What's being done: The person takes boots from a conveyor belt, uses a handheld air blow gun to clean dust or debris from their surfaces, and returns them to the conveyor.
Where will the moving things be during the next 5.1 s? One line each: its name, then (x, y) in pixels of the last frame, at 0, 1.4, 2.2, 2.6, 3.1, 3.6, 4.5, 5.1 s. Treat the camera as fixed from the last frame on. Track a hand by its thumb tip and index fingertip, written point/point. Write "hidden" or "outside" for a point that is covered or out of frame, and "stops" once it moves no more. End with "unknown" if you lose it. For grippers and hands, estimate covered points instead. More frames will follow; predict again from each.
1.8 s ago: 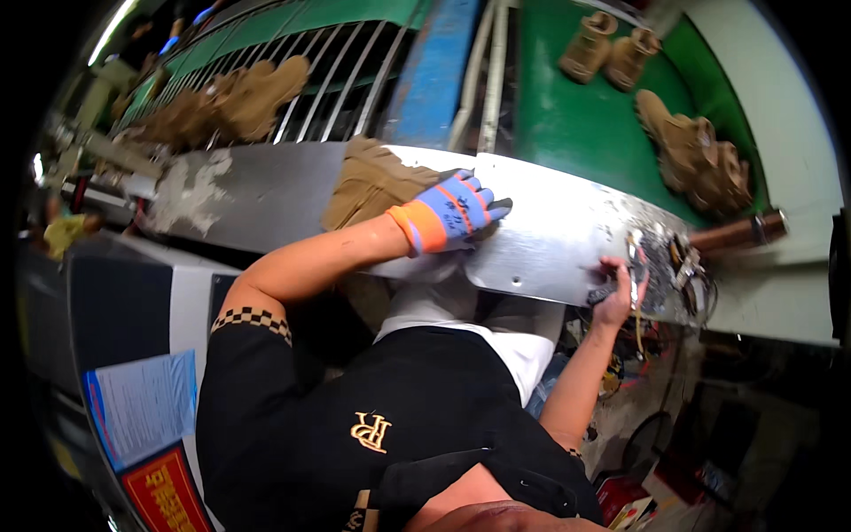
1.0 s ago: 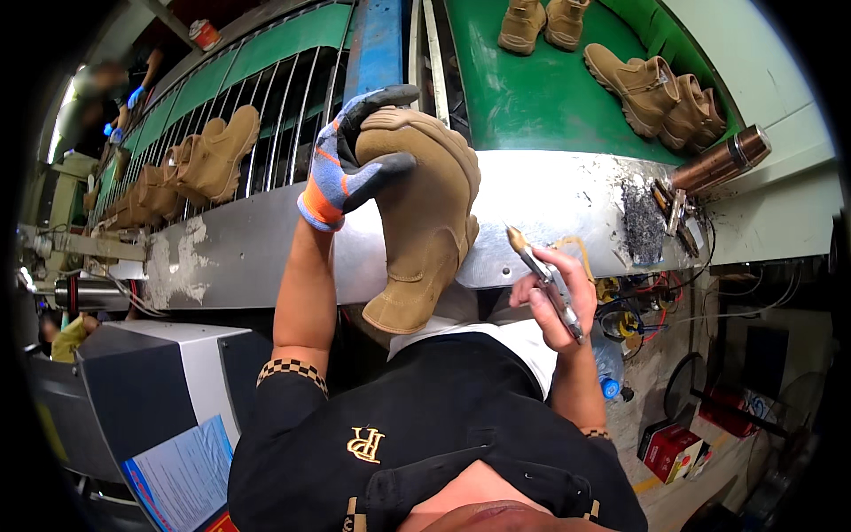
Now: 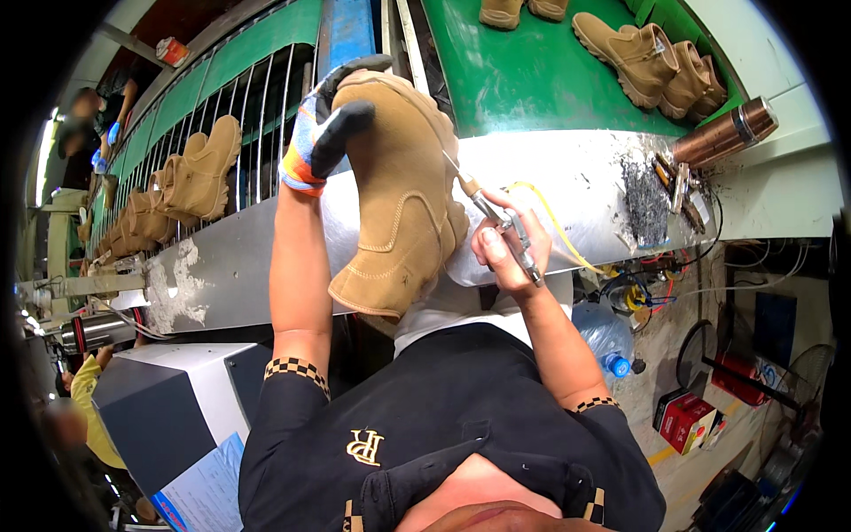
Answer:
tan suede boot: (399, 193) (348, 234) (374, 231) (374, 245) (375, 261) (387, 264) (621, 58) (621, 58)
tan suede boot: (206, 172) (206, 172) (206, 172) (206, 172) (206, 172) (206, 172) (206, 172) (235, 159)
metal air blow gun with yellow hose: (499, 221) (455, 246) (502, 308) (527, 295) (523, 276) (616, 225) (619, 227) (616, 243)
left hand: (367, 106)/(381, 64) (319, 305)/(341, 305) (386, 288)/(449, 304) (432, 258)/(503, 284) (476, 295)/(481, 264) (318, 265)/(325, 247) (449, 88)/(429, 60) (211, 144)/(189, 155)
right hand: (484, 235)/(486, 191) (441, 245)/(437, 218) (486, 314)/(474, 288) (506, 297)/(501, 273) (510, 286)/(504, 249) (609, 225)/(611, 202) (612, 228)/(618, 202) (627, 217)/(635, 193)

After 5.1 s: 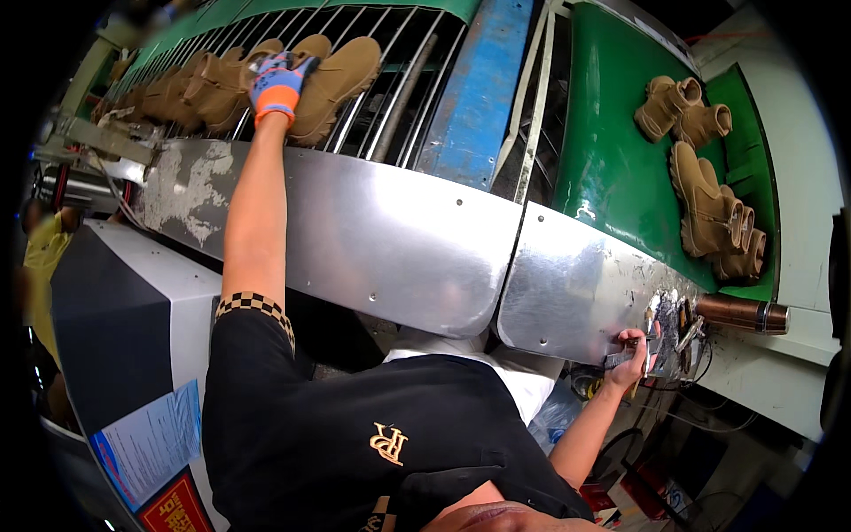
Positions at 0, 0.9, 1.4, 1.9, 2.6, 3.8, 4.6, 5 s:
tan suede boot: (327, 88) (411, 234) (541, 353) (555, 328) (518, 286) (404, 224) (462, 261) (466, 270)
metal air blow gun with yellow hose: (622, 354) (632, 350) (623, 379) (624, 331) (551, 333) (523, 324) (514, 352) (548, 384)
left hand: (315, 58)/(282, 54) (487, 254)/(514, 211) (507, 265)/(508, 177) (566, 259)/(583, 175) (519, 164)/(527, 119) (319, 244)/(332, 232) (440, 328)/(462, 341) (478, 335)/(497, 359)
right hand: (642, 340)/(656, 323) (632, 350)/(644, 328) (619, 375)/(629, 352) (606, 334)/(625, 286) (539, 344)/(546, 313) (514, 320)/(525, 293) (505, 349)/(510, 320) (535, 386)/(533, 362)

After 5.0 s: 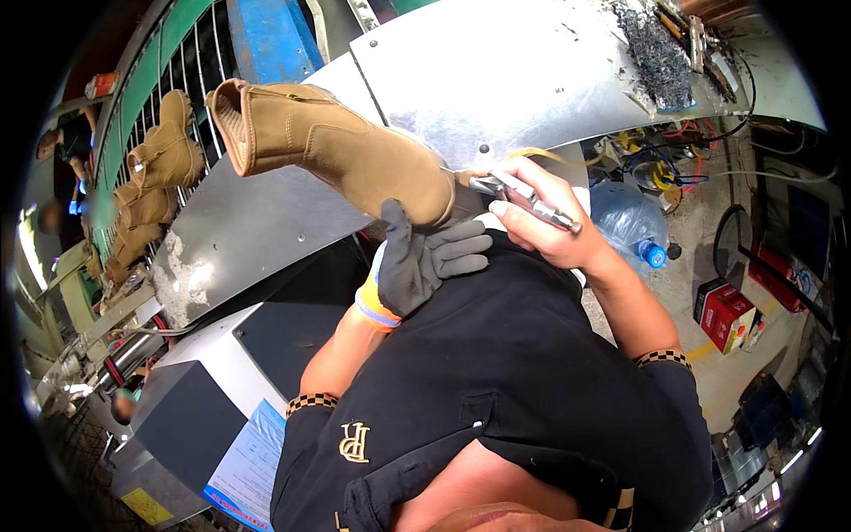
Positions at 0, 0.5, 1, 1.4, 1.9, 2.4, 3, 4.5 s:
tan suede boot: (339, 149) (345, 163) (350, 163) (371, 172) (371, 172) (365, 171) outside outside
tan suede boot: (166, 146) (166, 146) (166, 146) (166, 146) (166, 146) (166, 146) (166, 146) (306, 187)
metal air blow gun with yellow hose: (521, 197) (552, 197) (502, 227) (615, 152) (631, 84) (631, 89) (638, 86) (591, 73)
left hand: (385, 199)/(465, 204) (424, 157)/(525, 179) (431, 142)/(522, 169) (260, 266)/(239, 199) (287, 274)/(269, 170) (258, 213)/(267, 200) outside (326, 204)/(317, 135)
right hand: (499, 211)/(483, 181) (523, 205)/(518, 170) (493, 235)/(497, 189) (606, 159)/(604, 122) (621, 81)/(624, 56) (618, 92)/(630, 60) (627, 84)/(633, 57) (575, 72)/(579, 46)

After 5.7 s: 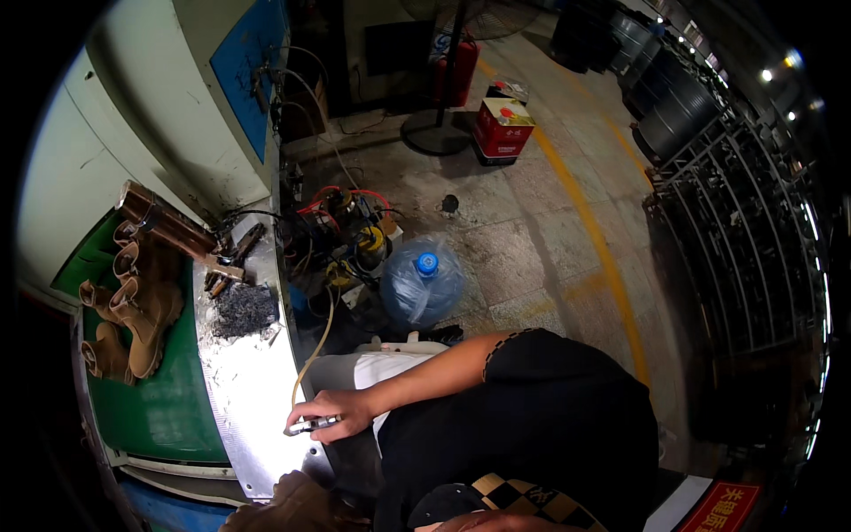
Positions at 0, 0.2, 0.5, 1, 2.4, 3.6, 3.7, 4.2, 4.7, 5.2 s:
tan suede boot: (290, 508) (292, 527) outside (260, 527) outside (295, 522) (297, 522) (314, 523) outside (283, 518)
metal air blow gun with yellow hose: (312, 424) (302, 438) (258, 480) (215, 493) (296, 487) (320, 451) (317, 448) (320, 441) (288, 401) (235, 380)
left hand: (265, 477)/(210, 470) (254, 504)/(203, 504) outside outside/(168, 516) outside (326, 513)/(357, 461) (325, 509)/(358, 458) (289, 483)/(315, 425) outside outside
right hand: (317, 439)/(289, 428) (307, 451)/(280, 445) (278, 478)/(238, 479) (227, 507)/(199, 504) (299, 495)/(278, 491) (332, 458)/(314, 460) (330, 456)/(314, 457) (332, 445)/(309, 437) (295, 393)/(264, 397) outside

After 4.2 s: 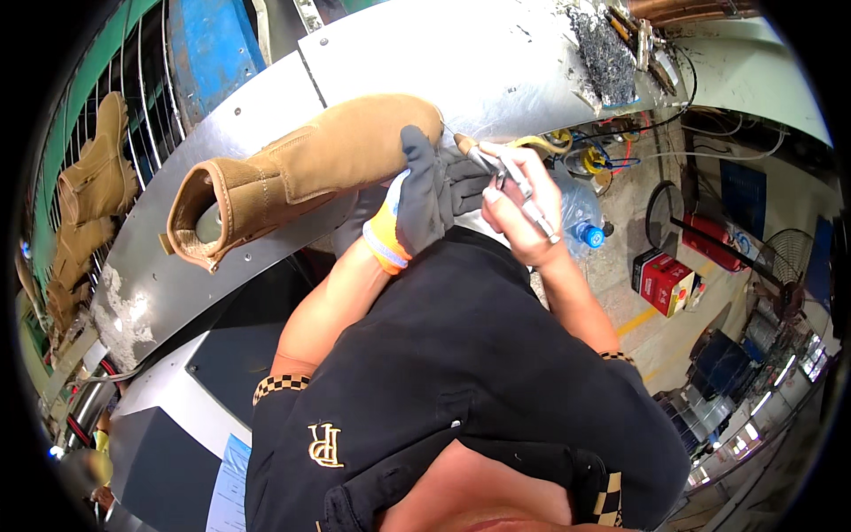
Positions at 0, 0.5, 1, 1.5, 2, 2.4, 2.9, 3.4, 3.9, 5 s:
tan suede boot: (306, 170) (309, 173) (321, 127) outside outside stops
tan suede boot: (97, 166) (97, 166) (97, 166) (97, 166) (110, 158) (115, 133) (219, 183) (235, 205) (283, 200) (231, 148)
metal air blow gun with yellow hose: (508, 184) (528, 120) (527, 35) (527, 35) (527, 35) (527, 35) (527, 35) (521, 22) (506, 35) (366, 55)
left hand: (403, 130)/(493, 155) (291, 295)/(297, 231) (199, 137)/(207, 109) outside (77, 151)/(58, 169) (113, 141)/(98, 147) (258, 274)/(239, 242) (277, 142)/(252, 81) (165, 210)/(88, 147) (169, 86)/(149, 19)
right hand: (489, 193)/(484, 153) (525, 122)/(522, 81) (680, 442)/(680, 462) (774, 367)/(772, 372) (312, 495)/(246, 383) (438, 134)/(405, 116) (463, 493)/(462, 476) (515, 59)/(524, 22) (515, 54)/(527, 19) (308, 98)/(273, 18)

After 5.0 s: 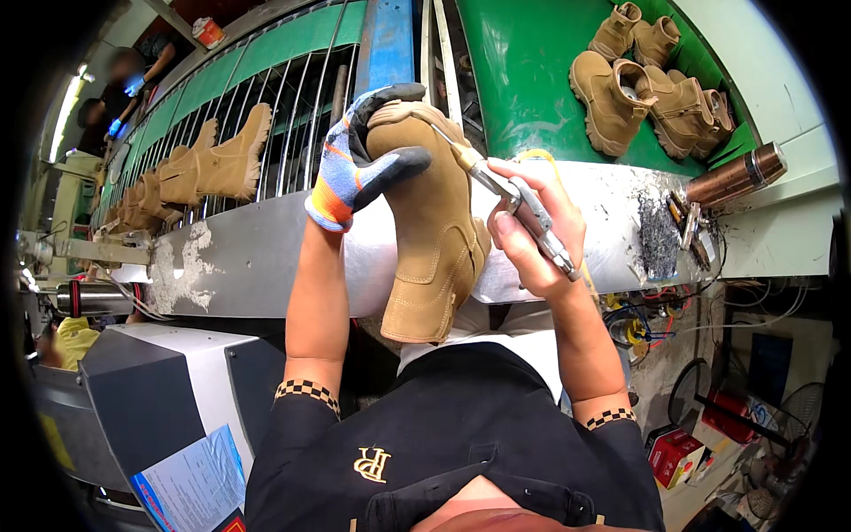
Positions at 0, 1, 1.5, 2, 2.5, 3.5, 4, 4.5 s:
tan suede boot: (428, 219) (412, 235) (350, 228) (372, 240) (388, 240) (401, 287) (386, 272) (379, 278)
metal air blow gun with yellow hose: (521, 206) (497, 280) (466, 259) (461, 277) (486, 317) (515, 319) (513, 268) (500, 258)
left hand: (424, 157)/(411, 91) (307, 148)/(337, 132) (278, 259)/(294, 252) (354, 307)/(385, 318) (389, 302)/(435, 325) (484, 253)/(520, 266) (387, 351)/(346, 308) (342, 305)/(337, 272)
right hand: (502, 221)/(497, 164) (495, 290)/(492, 261) (464, 261)/(463, 237) (457, 278)/(456, 251) (480, 320)/(477, 289) (508, 316)/(512, 285) (511, 277)/(499, 250) (498, 262)/(489, 240)

